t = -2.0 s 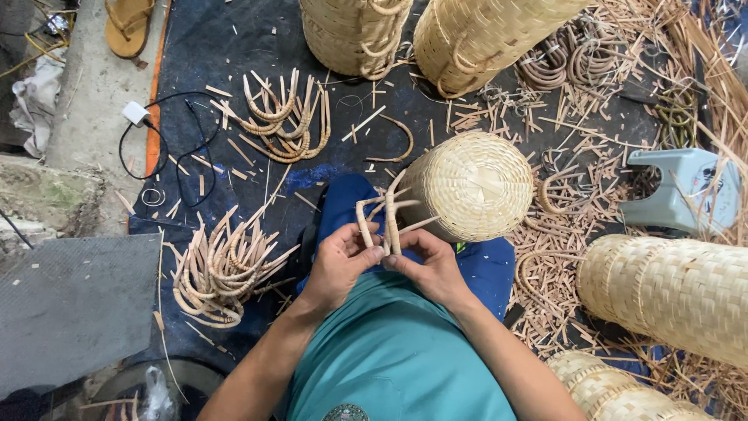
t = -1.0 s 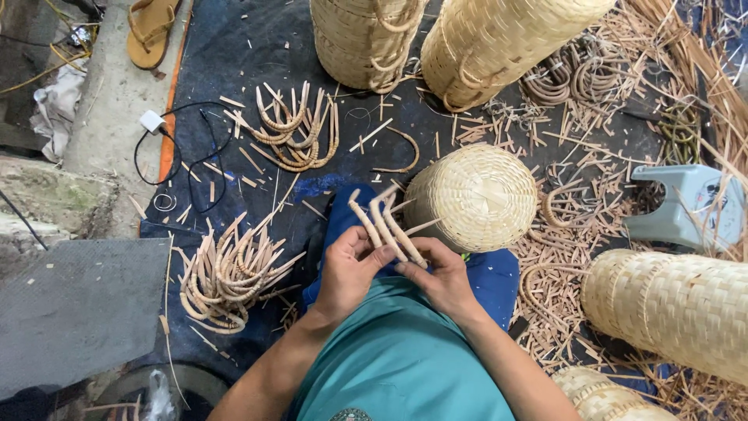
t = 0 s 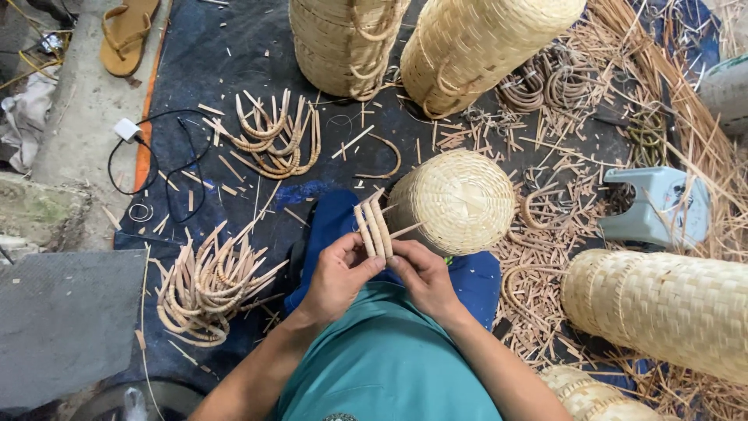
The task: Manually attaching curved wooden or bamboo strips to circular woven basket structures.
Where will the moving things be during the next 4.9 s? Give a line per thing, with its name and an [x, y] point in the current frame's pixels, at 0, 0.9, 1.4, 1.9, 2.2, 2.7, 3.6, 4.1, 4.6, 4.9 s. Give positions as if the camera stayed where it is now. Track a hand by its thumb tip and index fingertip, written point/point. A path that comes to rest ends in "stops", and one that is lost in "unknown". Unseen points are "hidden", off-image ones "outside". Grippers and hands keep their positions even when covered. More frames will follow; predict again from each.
curved rattan handle pair: [380, 228] [426, 229] [592, 220] [585, 222] [585, 222] hidden hidden hidden hidden hidden
curved rattan handle bunch: [366, 230] [335, 234] [324, 232] [325, 246] [367, 241] [424, 215] [372, 255] [385, 253] [392, 247] [384, 248]
pale curved rattan handle pair: hidden hidden hidden hidden hidden hidden hidden hidden [230, 268] [342, 265]
left hand: [380, 259]/[384, 240] [352, 270]/[349, 245] [318, 255]/[323, 242] [329, 267]/[335, 255] [367, 264]/[368, 251] [429, 240]/[428, 228] [377, 281]/[375, 268] [230, 306]/[232, 290] [240, 281]/[227, 271] [333, 246]/[322, 230]
right hand: [390, 261]/[381, 246] [423, 274]/[430, 263] [578, 248]/[575, 246] [564, 258]/[557, 254] [571, 244]/[582, 236] [435, 261]/[438, 242] [385, 287]/[382, 276] [391, 285]/[391, 277] stops

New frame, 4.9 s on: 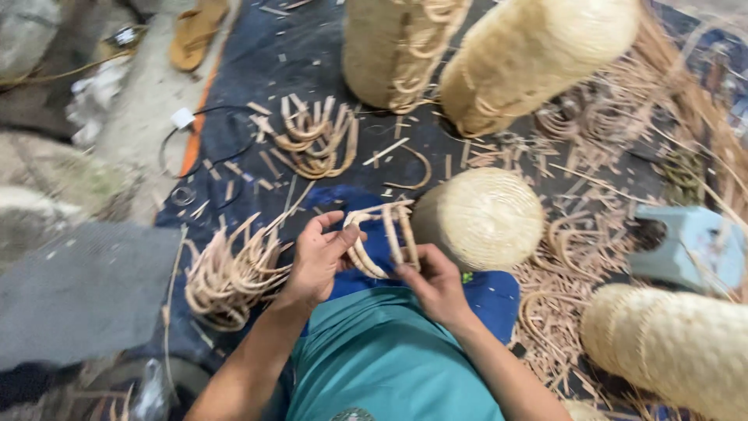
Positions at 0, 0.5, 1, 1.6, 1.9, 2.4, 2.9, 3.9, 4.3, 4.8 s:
curved rattan handle bunch: [400, 236] [409, 236] [407, 240] [410, 237] [410, 236] [414, 234] [412, 234] [427, 252] [438, 223] [446, 238]
pale curved rattan handle pair: [359, 248] [387, 232] [386, 240] [392, 229] [394, 228] [398, 229] [397, 228] [400, 236] [349, 224] [224, 169]
left hand: [352, 228]/[342, 215] [385, 247]/[376, 216] [378, 239]/[383, 219] [399, 256]/[390, 226] [399, 257]/[391, 227] [402, 259]/[397, 227] [400, 259]/[394, 229] [405, 270]/[410, 249] [364, 255]/[363, 239] [251, 195]/[240, 189]
right hand: [400, 268]/[402, 259] [402, 274]/[403, 255] [402, 277]/[400, 264] [402, 277]/[402, 262] [402, 277]/[402, 261] [406, 273]/[406, 257] [404, 272]/[405, 256] [406, 263]/[407, 247] [430, 242]/[430, 236] [444, 265]/[445, 253]

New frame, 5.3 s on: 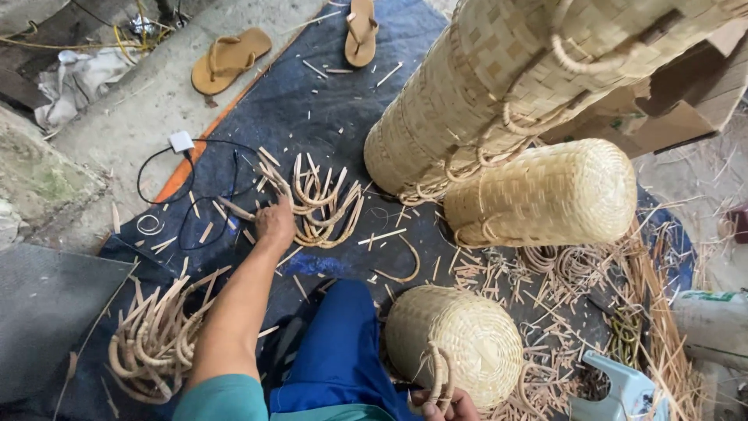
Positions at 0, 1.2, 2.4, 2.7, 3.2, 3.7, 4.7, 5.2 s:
curved rattan handle bunch: [441, 374] [409, 367] [500, 337] [520, 350] [549, 395] outside [469, 412] outside
pale curved rattan handle pair: [273, 191] [288, 207] stops
single tan rattan handle: [414, 262] [414, 262] [414, 248] [424, 273] [451, 350] [470, 417] [444, 390] [450, 403]
left hand: [283, 213]/[282, 199] [398, 382]/[402, 378] [403, 268]/[404, 263] [420, 305]/[420, 295] [439, 388]/[449, 365] outside/[482, 411] outside outside
right hand: [431, 402]/[436, 394] outside/[405, 406] [486, 375]/[495, 362] [501, 379]/[514, 373] [518, 412]/[528, 406] outside outside outside

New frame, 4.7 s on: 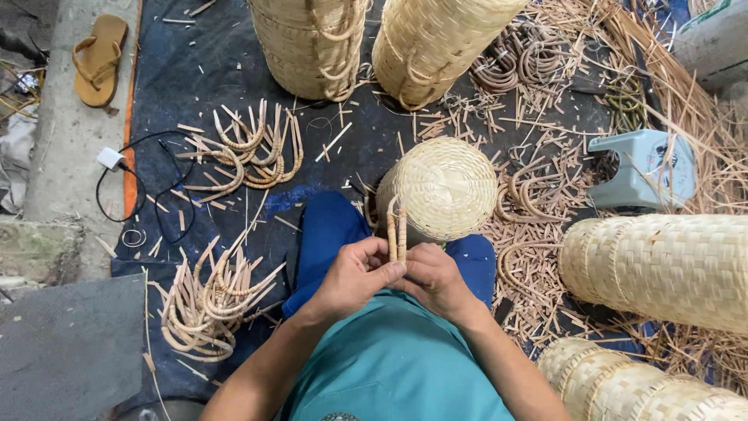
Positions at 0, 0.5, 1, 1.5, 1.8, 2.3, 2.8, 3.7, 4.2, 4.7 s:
curved rattan handle bunch: [402, 234] [408, 238] [403, 228] [399, 233] [396, 239] [370, 246] [368, 243] [384, 234] stops
single tan rattan handle: [392, 234] [399, 236] [395, 225] [392, 231] [385, 238] [350, 251] [347, 245] [373, 232] [369, 232] [365, 232]
striped curved rattan handle: hidden hidden hidden hidden hidden hidden [222, 250] [364, 233] stops
left hand: [403, 265]/[405, 258] [401, 273]/[406, 261] [395, 259]/[402, 248] [386, 254]/[401, 248] [372, 255]/[379, 245] [236, 300]/[238, 291] [224, 276]/[224, 271] [369, 265]/[368, 235] stops
right hand: [390, 288]/[389, 270] [400, 272]/[395, 246] [398, 269]/[396, 251] [391, 277]/[385, 264] [393, 285]/[390, 269] [368, 293]/[366, 281] [360, 286]/[356, 275] [375, 278]/[371, 261] [373, 277]/[368, 259] [369, 277]/[365, 258]

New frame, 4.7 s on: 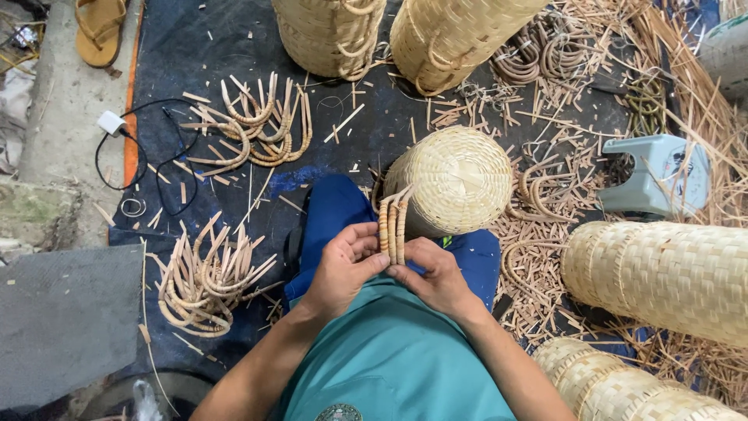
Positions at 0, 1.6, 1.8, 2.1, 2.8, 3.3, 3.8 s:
curved rattan handle bunch: [402, 228] [565, 215] hidden hidden hidden hidden hidden
single tan rattan handle: [393, 228] [561, 210] hidden hidden hidden hidden hidden
striped curved rattan handle: [383, 227] hidden hidden [271, 229] [287, 224] [378, 231] [380, 236]
thin curved rattan handle: hidden hidden hidden hidden [388, 203] [389, 233] [392, 249]
right hand: [391, 272]/[387, 253] [571, 224]/[574, 216] [511, 238]/[511, 228] [419, 249]/[410, 230] [390, 233]/[385, 219] [402, 268]/[407, 237] [401, 292]/[396, 264]

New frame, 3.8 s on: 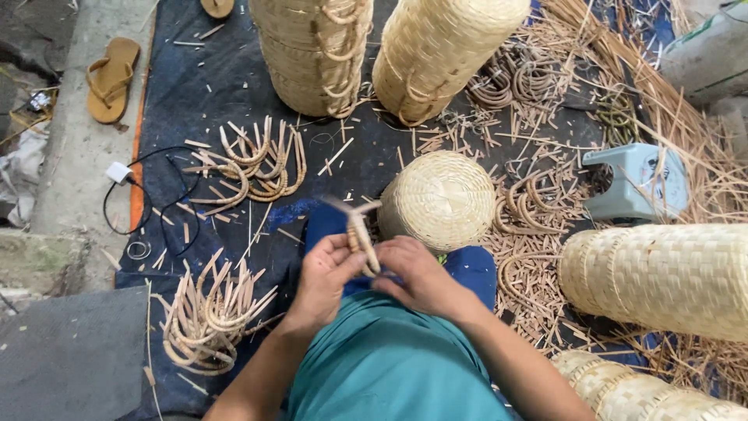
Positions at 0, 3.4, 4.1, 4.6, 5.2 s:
curved rattan handle pair: hidden hidden [316, 263] [360, 248] [391, 262]
left hand: [358, 253]/[355, 238] [253, 361]/[253, 358] [302, 253]/[318, 253] [358, 278]/[358, 270] [226, 335]/[226, 327]
right hand: [377, 283]/[371, 257] [554, 200]/[566, 193] [340, 320]/[325, 291] [368, 295]/[364, 279] [389, 299]/[384, 290]

